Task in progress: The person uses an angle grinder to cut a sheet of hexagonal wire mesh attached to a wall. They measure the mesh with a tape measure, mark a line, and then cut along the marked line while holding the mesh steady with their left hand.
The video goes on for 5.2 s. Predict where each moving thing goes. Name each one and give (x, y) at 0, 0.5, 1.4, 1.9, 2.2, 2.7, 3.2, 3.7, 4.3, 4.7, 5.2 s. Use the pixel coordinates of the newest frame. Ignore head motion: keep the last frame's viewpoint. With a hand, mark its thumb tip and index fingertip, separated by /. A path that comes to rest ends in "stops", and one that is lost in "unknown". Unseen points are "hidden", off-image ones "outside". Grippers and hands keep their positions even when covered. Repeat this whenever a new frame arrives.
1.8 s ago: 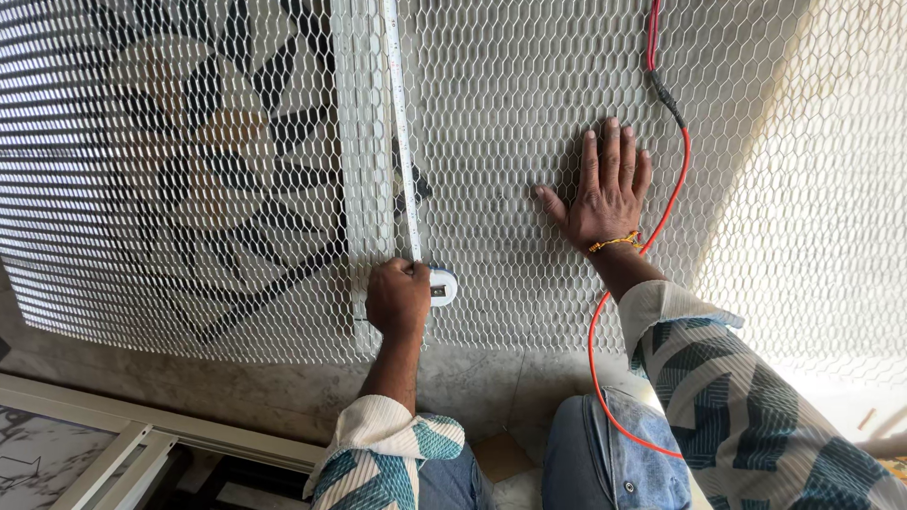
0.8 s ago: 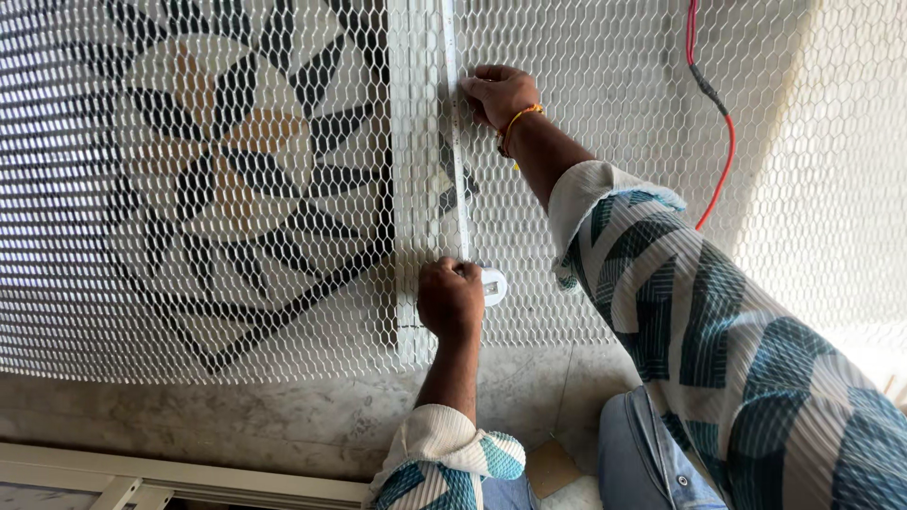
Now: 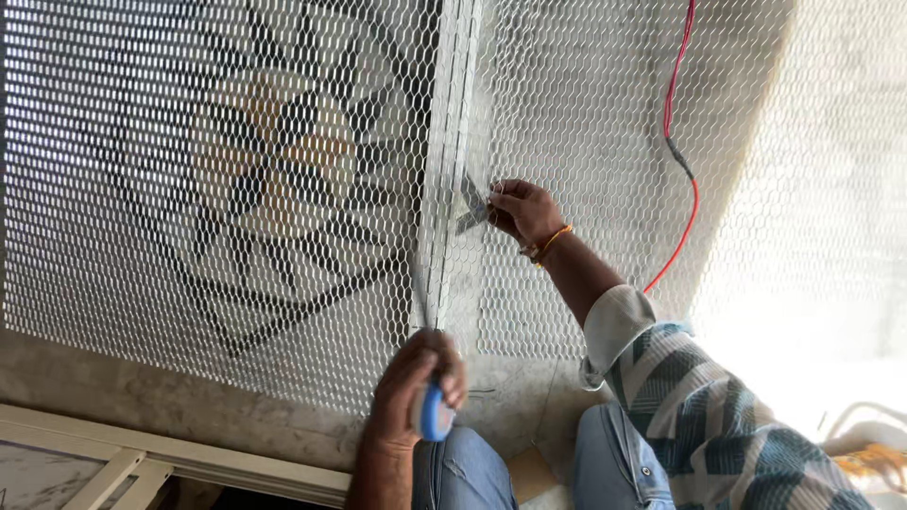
white and blue tape measure: (432, 411) (332, 500) (292, 316) (399, 321) (353, 295) (332, 401) (400, 411) (511, 445) (537, 432) (462, 357) (443, 338)
hexagonal wire mesh sheet: (248, 156) (212, 192) (388, 31) (531, 23) (573, 56) (496, 189) (464, 252) (498, 258) stops
left hand: (429, 353)/(453, 334) (302, 450)/(311, 453) (288, 266)/(289, 261) (408, 270)/(400, 260) (375, 243)/(353, 227) (347, 352)/(318, 335) (419, 397)/(406, 386) (521, 397)/(500, 352) (556, 451)/(537, 406) (453, 358)/(452, 342) (444, 333)/(440, 322)
right hand: (491, 191)/(488, 186) (490, 204)/(488, 199) (733, 106)/(738, 89) outside (735, 365)/(749, 335) (517, 316)/(515, 312) (510, 316)/(519, 309) (511, 395)/(500, 383) (557, 414)/(550, 420) (720, 328)/(711, 322) (694, 313)/(684, 304)

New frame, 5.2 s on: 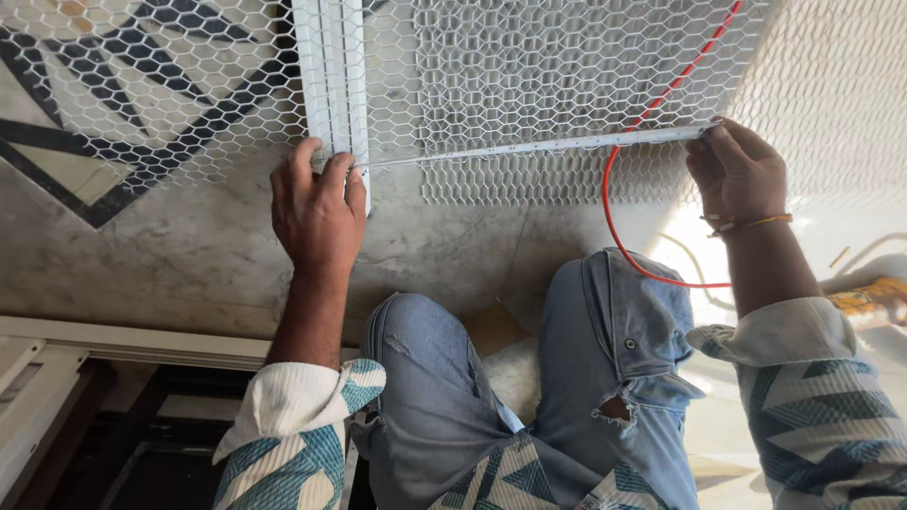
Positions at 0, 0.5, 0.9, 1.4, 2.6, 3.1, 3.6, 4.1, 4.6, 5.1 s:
white and blue tape measure: (337, 176) (325, 171) (326, 176) (330, 179) (379, 257) stops
hexagonal wire mesh sheet: (397, 64) (397, 64) (397, 64) (397, 64) (397, 80) (501, 53) (397, 85) (395, 92) stops
yellow corded angle grinder: (867, 299) (867, 299) (867, 299) (867, 299) (867, 299) (867, 299) (859, 354) (786, 267) (636, 254) (598, 277)
left hand: (358, 172)/(349, 154) (364, 155)/(353, 142) (363, 156)/(356, 140) (365, 161)/(357, 147) (452, 149)/(456, 148) (456, 147)/(452, 155) (444, 154)/(447, 154) (628, 367)/(610, 289) (585, 369)/(565, 278) (583, 413)/(543, 267)
right hand: (717, 123)/(705, 110) (723, 125)/(713, 115) (721, 126)/(712, 113) (723, 133)/(711, 119) (731, 141)/(731, 139) (886, 344)/(872, 341) (895, 323)/(860, 310) (798, 284)/(794, 224) (601, 262)/(618, 232) (640, 271)/(579, 217)

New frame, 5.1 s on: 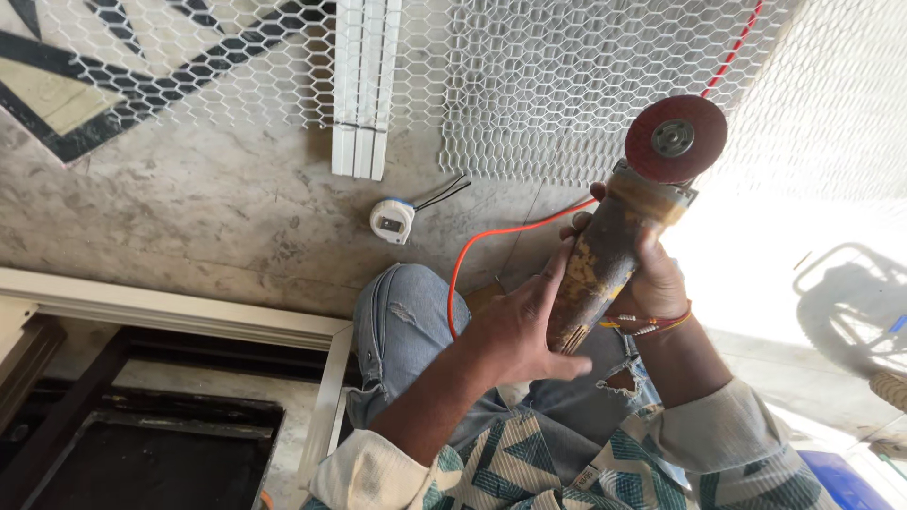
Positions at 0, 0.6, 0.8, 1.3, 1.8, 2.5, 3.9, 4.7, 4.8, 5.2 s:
yellow corded angle grinder: (619, 241) (579, 244) (552, 234) (543, 225) (534, 220) (524, 209) (522, 210) (641, 211) (659, 224) (753, 282)
left hand: (583, 374)/(556, 236) (506, 331)/(511, 261) (434, 148)/(421, 128) (449, 101)/(445, 110) (460, 100)/(463, 120) (459, 102)/(466, 123) (454, 107)/(460, 136) (579, 337)/(597, 274) (619, 318)/(634, 292) (661, 400)/(679, 287)
right hand: (655, 239)/(595, 190) (579, 234)/(561, 213) (541, 229)/(536, 207) (529, 230)/(531, 206) (517, 230)/(523, 202) (511, 221)/(518, 194) (507, 219)/(513, 192) (648, 230)/(641, 188) (677, 233)/(658, 198) (790, 293)/(738, 251)

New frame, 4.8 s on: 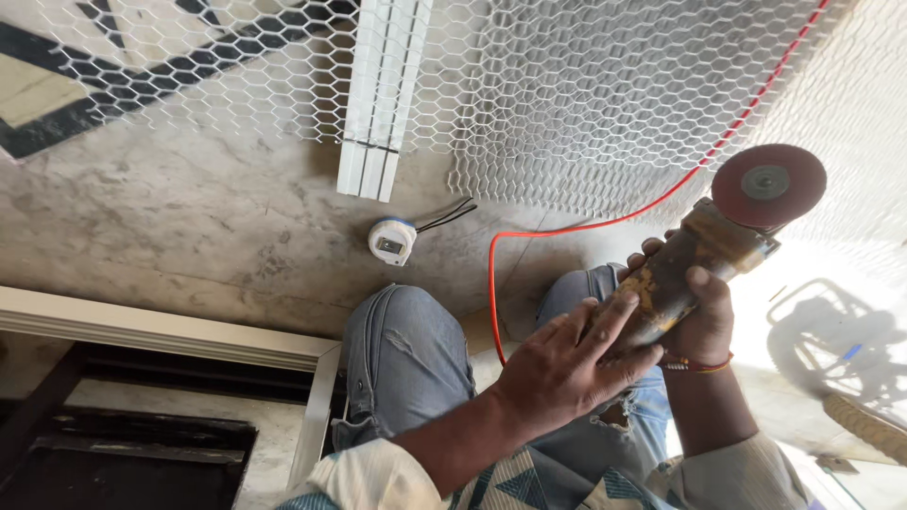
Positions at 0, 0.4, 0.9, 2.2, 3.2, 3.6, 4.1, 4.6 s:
white and blue tape measure: (393, 241) (393, 241) (393, 241) (491, 276) (318, 146) (323, 153) (324, 157) (331, 163)
yellow corded angle grinder: (687, 269) (758, 325) (764, 326) (699, 336) stops
left hand: (640, 361)/(662, 340) (669, 440)/(692, 328) (725, 402)/(749, 375) (533, 299)/(504, 252) (342, 152)/(350, 136) (349, 139)/(353, 124) stops
right hand: (698, 276)/(675, 236) (799, 339)/(747, 292) (745, 318)/(757, 310) (560, 276)/(559, 273) (732, 150)/(726, 140) (742, 159)/(741, 152) (747, 168)/(767, 144) (755, 169)/(769, 151)

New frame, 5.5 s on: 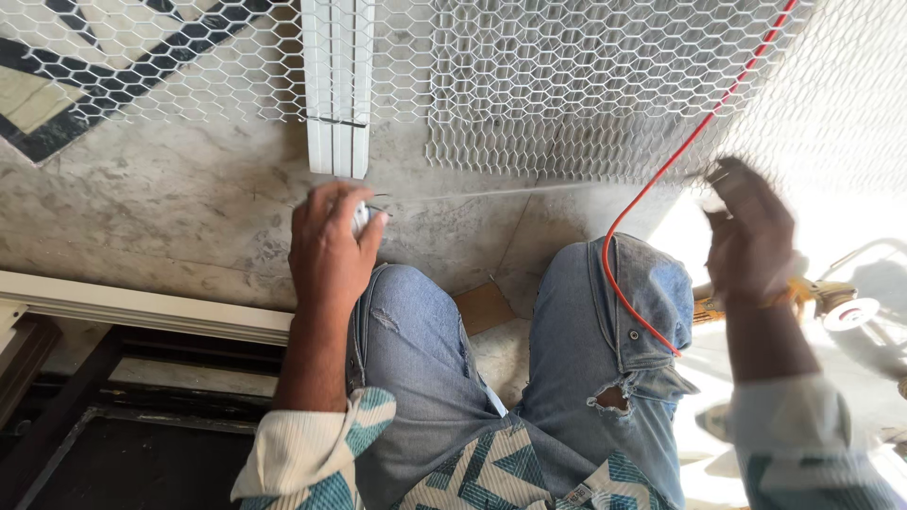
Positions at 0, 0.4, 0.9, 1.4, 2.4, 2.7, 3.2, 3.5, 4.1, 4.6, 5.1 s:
white and blue tape measure: (357, 217) (341, 253) (331, 263) stops
hexagonal wire mesh sheet: (404, 51) (404, 51) (404, 51) (404, 51) (404, 51) (390, 32) (391, 34) (398, 35) (394, 35) (395, 31) (397, 24)
yellow corded angle grinder: (794, 297) (794, 297) (830, 310) (854, 254) (530, 218) (506, 207) (479, 196) (479, 188) (477, 186) stops
left hand: (382, 222)/(366, 199) (365, 253)/(337, 225) (734, 409)/(735, 351) (697, 424)/(680, 274) (416, 131)/(407, 116) (425, 93)/(429, 88) (442, 108)/(447, 104) (449, 113)/(453, 110) (448, 112)/(454, 113) stops
right hand: (729, 184)/(740, 148) (743, 318)/(737, 330) (806, 288)/(824, 274) (868, 245)/(771, 165) (541, 211)/(541, 184) (528, 212)/(532, 185) (521, 215)/(530, 189) (521, 209)/(531, 182) (522, 209)/(530, 186) (517, 205)/(528, 180) (516, 202)/(527, 178)

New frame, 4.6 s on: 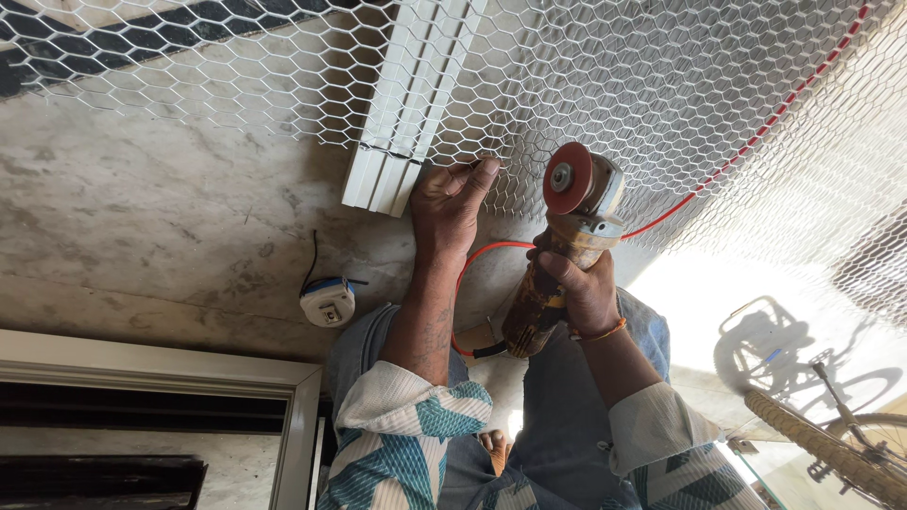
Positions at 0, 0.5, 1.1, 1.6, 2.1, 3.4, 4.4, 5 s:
hexagonal wire mesh sheet: (475, 71) (476, 63) (478, 63) (479, 62) (482, 57) (492, 43) (496, 39) (497, 36)
yellow corded angle grinder: (567, 255) (566, 251) (566, 248) (566, 246) (563, 249) (578, 229) (585, 221) (590, 213)
right hand: (547, 259)/(547, 232) (544, 256)/(544, 228) (543, 252)/(543, 228) (544, 249)/(546, 221) (542, 252)/(543, 227) (559, 231)/(560, 204) (560, 223)/(563, 195) (568, 212)/(568, 187)

